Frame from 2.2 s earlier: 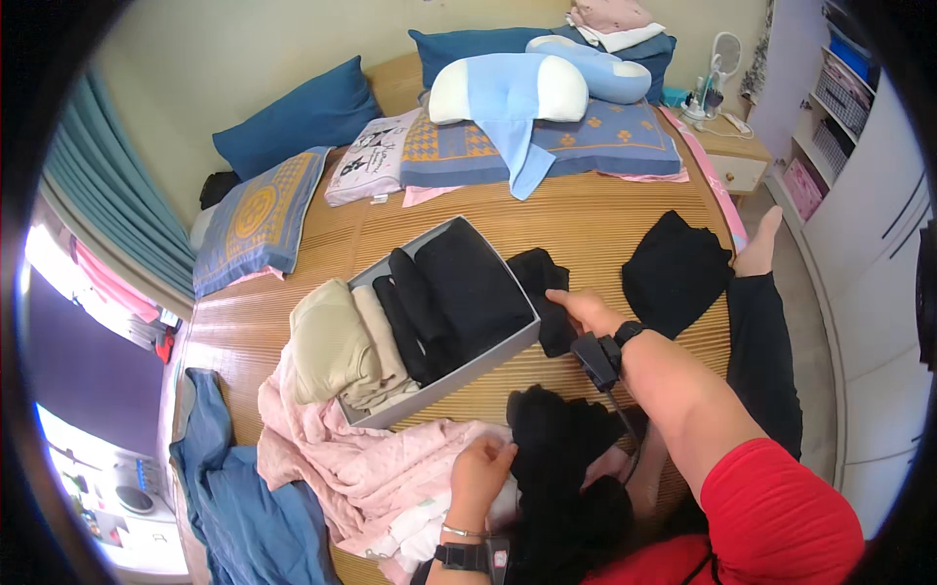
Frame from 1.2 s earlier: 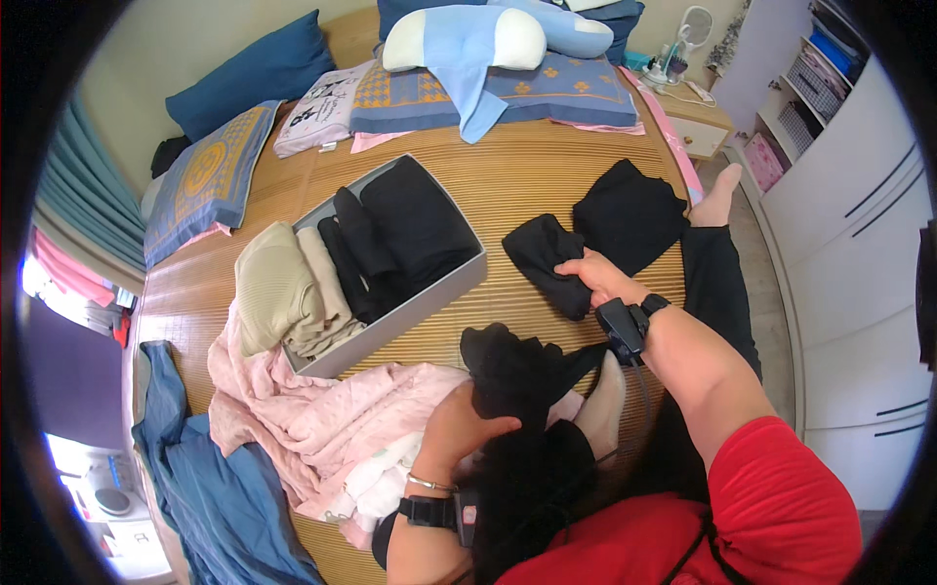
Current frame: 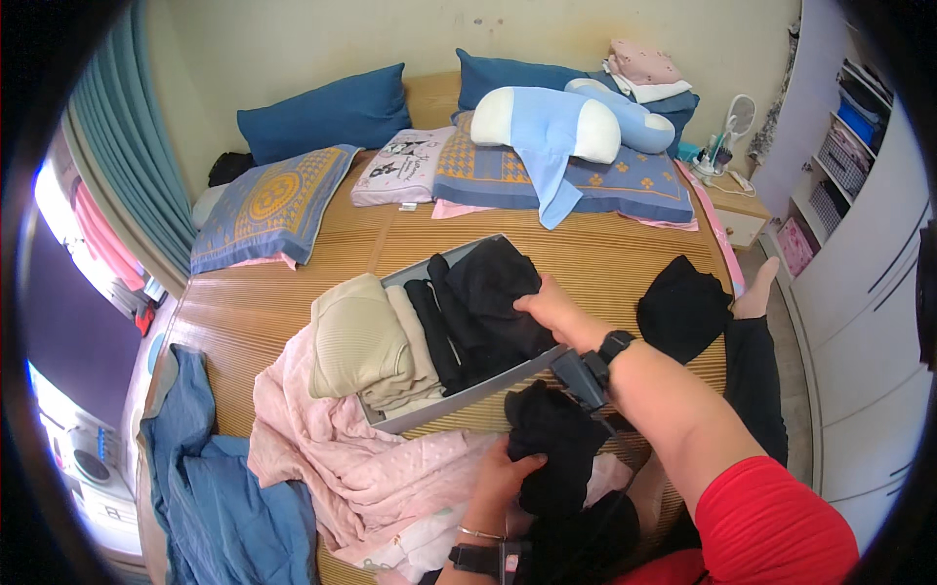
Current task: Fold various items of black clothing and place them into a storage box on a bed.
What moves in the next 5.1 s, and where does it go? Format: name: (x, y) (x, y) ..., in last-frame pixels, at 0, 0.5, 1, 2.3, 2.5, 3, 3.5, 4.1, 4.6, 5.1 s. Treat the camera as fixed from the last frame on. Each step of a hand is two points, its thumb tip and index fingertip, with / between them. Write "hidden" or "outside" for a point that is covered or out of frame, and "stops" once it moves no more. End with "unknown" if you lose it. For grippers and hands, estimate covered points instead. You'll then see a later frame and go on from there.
small folded black garment: (501, 288) (489, 275) (493, 283) (567, 234) stops
black long-sleeved top: (556, 443) (555, 450) (558, 445) (545, 456) (562, 437) (630, 414) (591, 449) (584, 427) (600, 417) (588, 436)
grey storage box of clothes: (447, 336) (447, 336) (447, 336) (447, 336) (447, 336) (447, 336) (447, 336) (456, 306) (507, 259) (507, 259)
left hand: (540, 462)/(531, 435) (547, 461)/(535, 440) (551, 462)/(536, 438) (504, 463)/(518, 435) (500, 450)/(527, 429) (473, 453)/(544, 433) (474, 426)/(508, 428) (425, 357)/(429, 357) (495, 379)/(481, 363) (503, 486)/(487, 456)
right hand: (511, 302)/(520, 280) (481, 316)/(475, 278) (482, 297)/(491, 267) (593, 467)/(570, 430) (629, 427)/(610, 398) (697, 364)/(686, 328) (645, 423)/(637, 382) (632, 420)/(623, 399) (609, 428)/(601, 408) (612, 436)/(605, 419)

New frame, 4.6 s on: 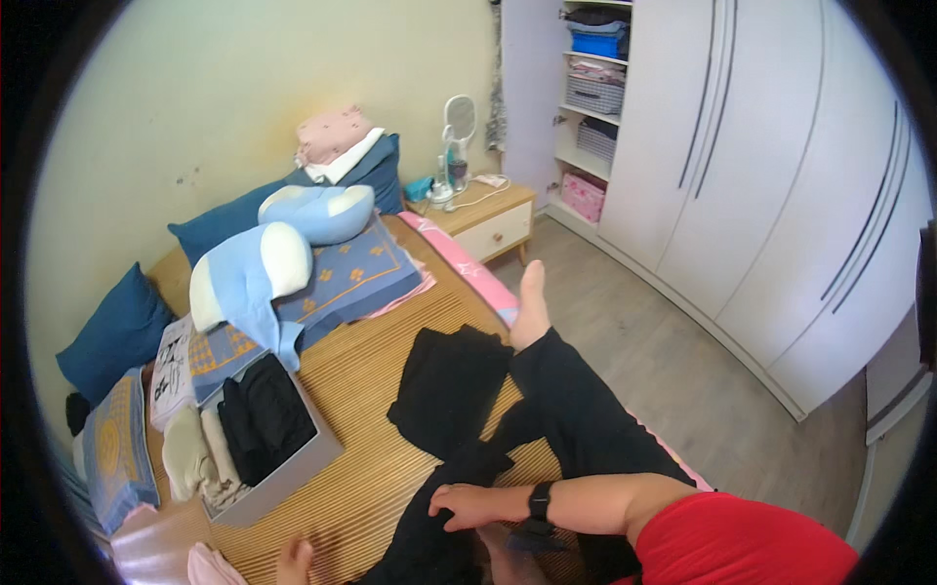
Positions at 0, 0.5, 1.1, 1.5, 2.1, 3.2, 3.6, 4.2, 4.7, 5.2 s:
black long-sleeved top: (432, 526) (428, 550) (410, 583) (421, 539) (411, 574) (416, 572) (376, 553) (314, 584) outside outside
left hand: (313, 551)/(303, 536) outside outside/(369, 572) outside/(382, 573) outside/(385, 570) outside outside unknown
right hand: (448, 529)/(432, 514) (454, 537)/(439, 524) outside/(391, 557) (428, 539)/(417, 553) outside/(411, 573) (460, 419)/(448, 416) (446, 348)/(449, 297) outside unknown

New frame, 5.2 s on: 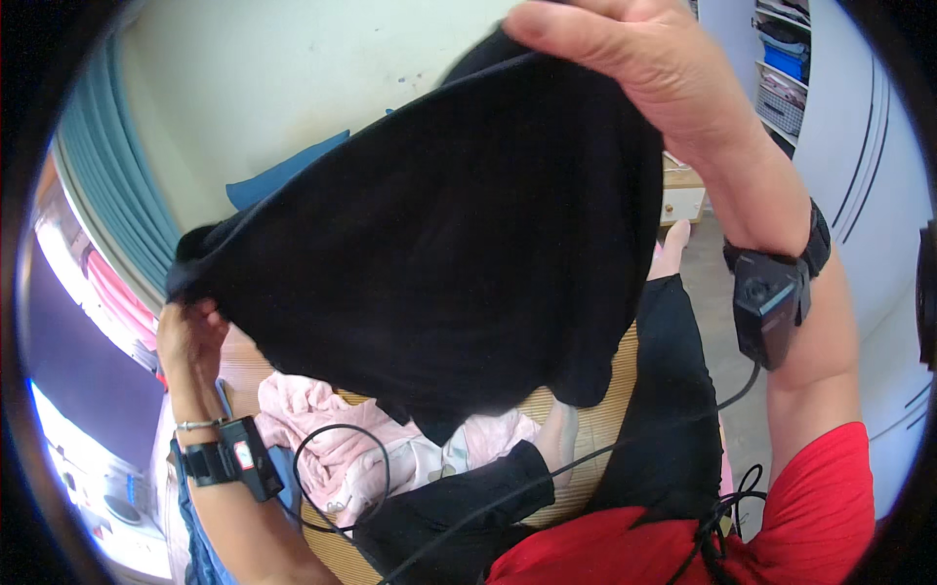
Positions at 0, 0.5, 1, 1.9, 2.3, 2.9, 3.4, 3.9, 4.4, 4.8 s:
black long-sleeved top: (454, 249) (398, 457) (555, 310) (527, 353) (528, 346) (548, 329) (551, 334) (551, 333) (555, 337) (562, 327)
left hand: (177, 281)/(191, 279) (85, 318)/(95, 311) (443, 217)/(423, 203) (483, 460)/(475, 455) (506, 472)/(499, 460) (498, 468)/(496, 466) (497, 466)/(491, 461) (504, 460)/(496, 445) (486, 461)/(484, 456) (547, 435)/(539, 427)
right hand: (520, 16)/(514, 47) (403, 318)/(298, 314) (668, 291)/(662, 272) (599, 482)/(580, 473) (616, 390)/(608, 375) (767, 259)/(762, 251) (711, 376)/(714, 379) (700, 387)/(711, 382) (700, 376)/(705, 371) (723, 332)/(730, 328)

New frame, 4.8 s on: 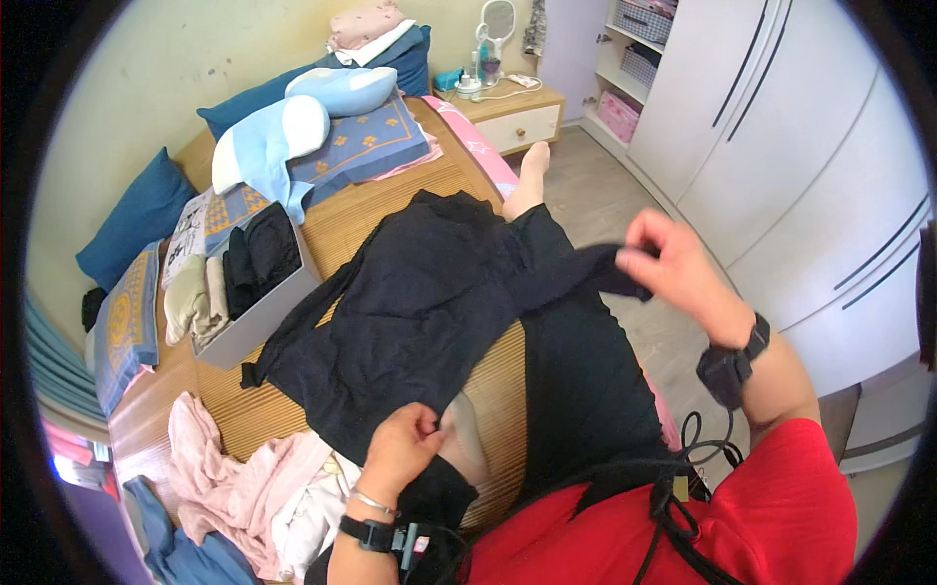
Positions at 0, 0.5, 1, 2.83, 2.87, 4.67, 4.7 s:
black long-sleeved top: (410, 314) (419, 318) (418, 318) (397, 337) (394, 338) (386, 323) (386, 322)
left hand: (441, 437)/(429, 429) (468, 441)/(452, 437) (456, 442)/(444, 438) (415, 480)/(415, 468) (418, 483)/(419, 472) (320, 432)/(352, 423) (326, 433)/(352, 426)
right hand: (622, 272)/(630, 265) (635, 320)/(631, 312) (667, 302)/(656, 295) (757, 128)/(753, 134) (757, 128)/(753, 133) (448, 353)/(439, 348) (460, 332)/(454, 327)

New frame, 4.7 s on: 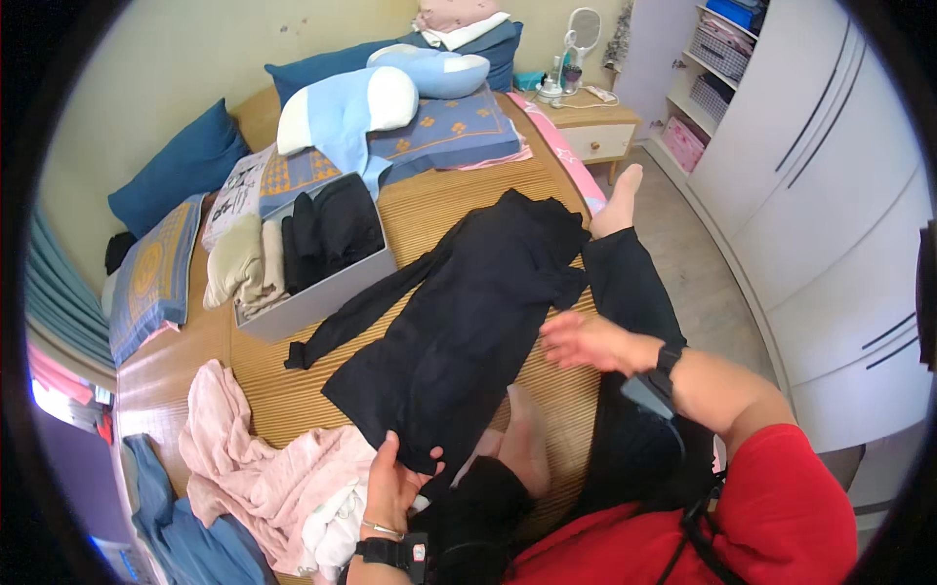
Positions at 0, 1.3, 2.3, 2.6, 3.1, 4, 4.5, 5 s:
black long-sleeved top: (468, 322) (468, 326) (459, 332) (461, 333) (468, 320) (466, 323) (468, 313) (500, 328)
left hand: (385, 430)/(412, 424) (360, 450)/(349, 433) (386, 474)/(382, 468) (388, 463)/(381, 462) (434, 461)/(421, 446) (442, 480)/(436, 474) (451, 475)/(436, 463) (478, 495)/(486, 481)
right hand: (550, 344)/(540, 337) (571, 226)/(565, 214) (580, 227)/(570, 218) (571, 230)/(568, 217) (573, 240)/(581, 243) (565, 242)/(571, 246) (551, 260)/(564, 274) (600, 257)/(608, 247)

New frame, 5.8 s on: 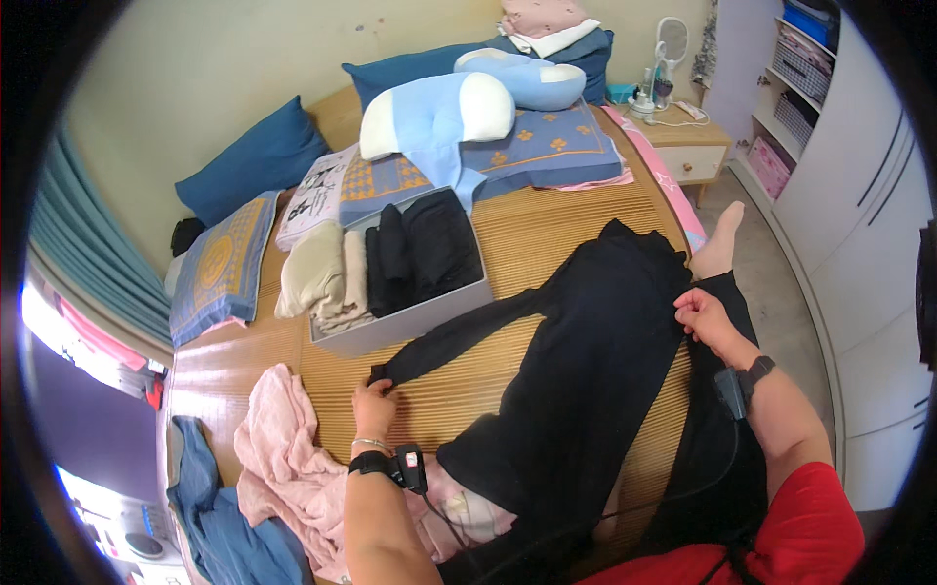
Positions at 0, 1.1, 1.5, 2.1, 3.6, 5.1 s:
black long-sleeved top: (586, 373) (608, 407) (616, 403) (606, 375) (577, 385) (617, 408)
left hand: (394, 392)/(387, 382) (489, 336)/(494, 315) (512, 231)/(476, 197) (395, 259)/(384, 219) (455, 431)/(445, 426) (543, 536)/(534, 514)
right hand: (676, 315)/(678, 307) (539, 372)/(536, 317) (536, 221)/(531, 216) (579, 223)/(570, 213) (545, 177)/(544, 163) (872, 264)/(869, 242)

